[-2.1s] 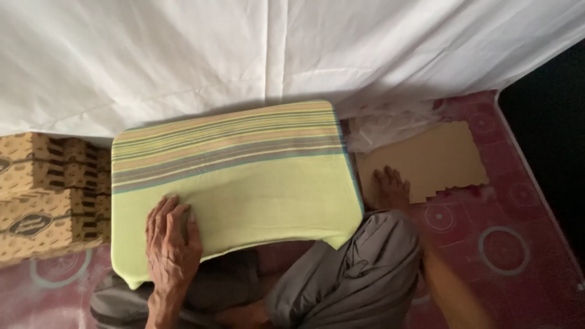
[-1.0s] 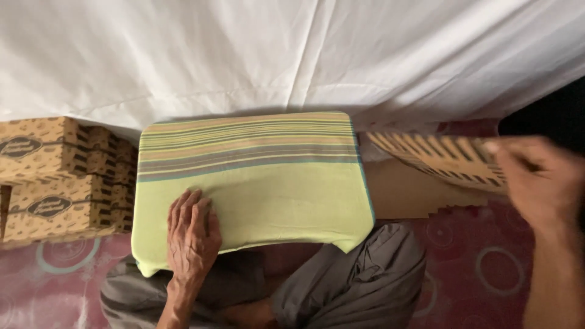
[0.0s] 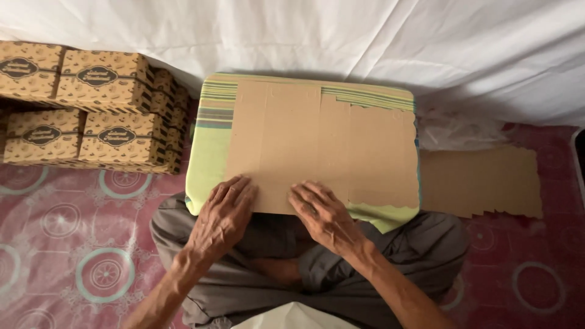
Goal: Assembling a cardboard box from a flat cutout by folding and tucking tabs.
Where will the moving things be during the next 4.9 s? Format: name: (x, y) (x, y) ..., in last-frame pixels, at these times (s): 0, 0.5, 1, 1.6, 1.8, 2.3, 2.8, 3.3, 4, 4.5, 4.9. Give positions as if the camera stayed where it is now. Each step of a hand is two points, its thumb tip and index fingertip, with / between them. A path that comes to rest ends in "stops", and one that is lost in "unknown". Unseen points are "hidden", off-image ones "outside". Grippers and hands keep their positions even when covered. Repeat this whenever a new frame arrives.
left hand: (252, 202)/(257, 186) (245, 163)/(243, 143) (261, 196)/(273, 176) (282, 201)/(276, 172) (274, 200)/(271, 171) (271, 200)/(250, 172) (326, 209)/(331, 201) (321, 189)/(321, 180) (320, 210)/(334, 186) (354, 207)/(354, 194) (355, 191)/(352, 186)
right hand: (294, 208)/(284, 191) (303, 167)/(310, 166) (292, 195)/(284, 179) (299, 208)/(295, 182) (312, 214)/(310, 184) (336, 212)/(334, 191) (357, 197)/(344, 180) (338, 199)/(337, 184) (373, 213)/(375, 195) (377, 216)/(377, 202) (388, 200)/(386, 191)

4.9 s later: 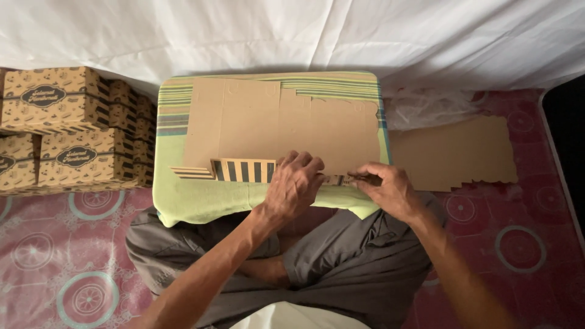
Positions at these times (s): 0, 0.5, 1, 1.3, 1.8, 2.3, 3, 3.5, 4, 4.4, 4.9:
left hand: (324, 176)/(320, 171) (334, 197)/(347, 173) (334, 201)/(358, 170) (334, 201)/(356, 169) (342, 201)/(353, 175) (332, 203)/(336, 174) (313, 211)/(322, 174) (275, 209)/(267, 174) (248, 212)/(241, 183) (240, 199)/(232, 169) (217, 113)/(211, 75)
right hand: (358, 180)/(355, 171) (348, 174)/(366, 164) (374, 191)/(372, 177) (373, 182)/(372, 174) (356, 173)/(385, 147) (341, 208)/(347, 179) (321, 217)/(320, 180) (324, 211)/(306, 174) (313, 219)/(303, 175) (303, 221)/(306, 171) (321, 129)/(317, 96)

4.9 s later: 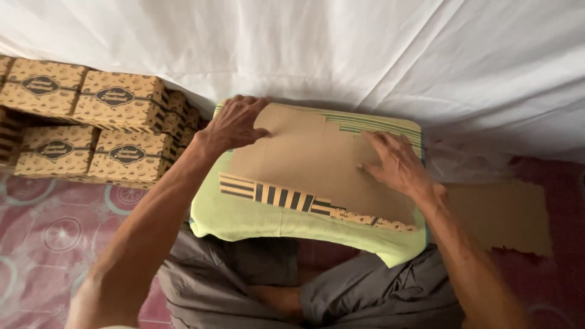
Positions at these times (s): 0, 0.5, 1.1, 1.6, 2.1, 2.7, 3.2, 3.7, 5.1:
printed cardboard box cutout: (324, 166) (322, 182) (319, 189) (326, 194) (322, 194) (320, 196) (323, 195) (318, 196) (316, 201)
left hand: (268, 133)/(270, 99) (259, 148)/(260, 124) (254, 176)/(253, 175) (266, 180)/(260, 181) (269, 181)/(268, 161) (298, 153)/(295, 144) (334, 167)/(333, 139) (334, 159)/(332, 148) (347, 192)/(359, 158)
right hand: (362, 163)/(362, 133) (344, 165)/(340, 124) (299, 169)/(302, 135) (303, 187)/(285, 175) (301, 192)/(281, 168) (308, 186)/(297, 168) (370, 165)/(368, 146) (373, 156)/(372, 154) (372, 171)/(380, 179)

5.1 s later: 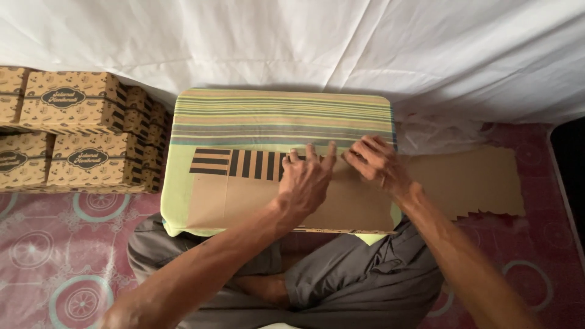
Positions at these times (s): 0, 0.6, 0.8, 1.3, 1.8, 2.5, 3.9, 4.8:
printed cardboard box cutout: (291, 190) (288, 188) (289, 187) (288, 188) (286, 189) (290, 187) (282, 180) (283, 175)
left hand: (322, 178)/(331, 142) (331, 183)/(326, 152) (334, 185)/(328, 152) (337, 188)/(338, 155) (353, 201)/(352, 159) (344, 195)/(340, 154) (226, 148)/(226, 143) (205, 183)/(225, 171)
right hand: (345, 154)/(353, 161) (359, 185)/(341, 161) (359, 176)/(353, 153) (379, 174)/(374, 151) (383, 162)/(377, 156) (356, 185)/(353, 157) (358, 159)/(317, 149) (346, 199)/(311, 196)

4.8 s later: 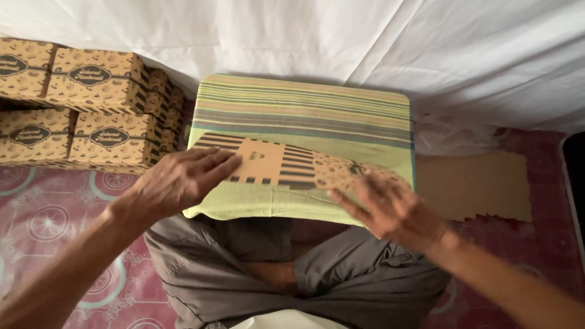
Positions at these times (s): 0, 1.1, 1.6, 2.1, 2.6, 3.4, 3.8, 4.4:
printed cardboard box cutout: (300, 167) (298, 172) (297, 161) (296, 154) stops
left hand: (224, 171)/(243, 160) (232, 190)/(241, 169) (234, 179)/(243, 164) (239, 178)/(255, 166) (256, 218)/(270, 179) (214, 197)/(208, 164) (269, 174)/(269, 142) (281, 175)/(278, 144)
right hand: (358, 193)/(326, 189) (347, 211)/(324, 203) (343, 198)/(322, 193) (345, 191)/(320, 186) (339, 208)/(319, 193) (287, 212)/(277, 186) (278, 218)/(273, 186) (379, 199)/(363, 185)

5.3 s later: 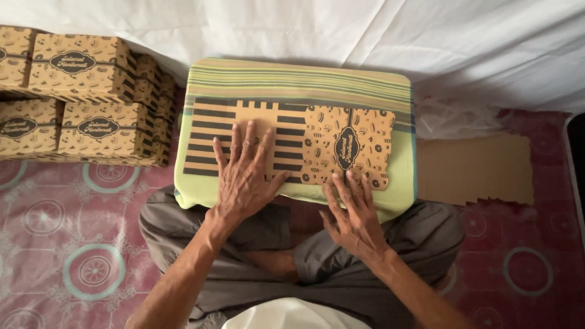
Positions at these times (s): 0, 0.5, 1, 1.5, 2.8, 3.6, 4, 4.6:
left hand: (286, 176)/(270, 130) (314, 176)/(301, 174) (256, 178)/(247, 183) (151, 154)/(140, 150) (286, 200)/(310, 174) (285, 208)/(291, 177) (198, 196)/(176, 153) (244, 92)/(229, 103)
right hand: (322, 207)/(324, 182) (321, 207)/(320, 180) (322, 209)/(311, 184) (321, 209)/(308, 186) (370, 187)/(376, 187) (301, 224)/(311, 178) (305, 224)/(316, 180) (302, 128)/(315, 103)

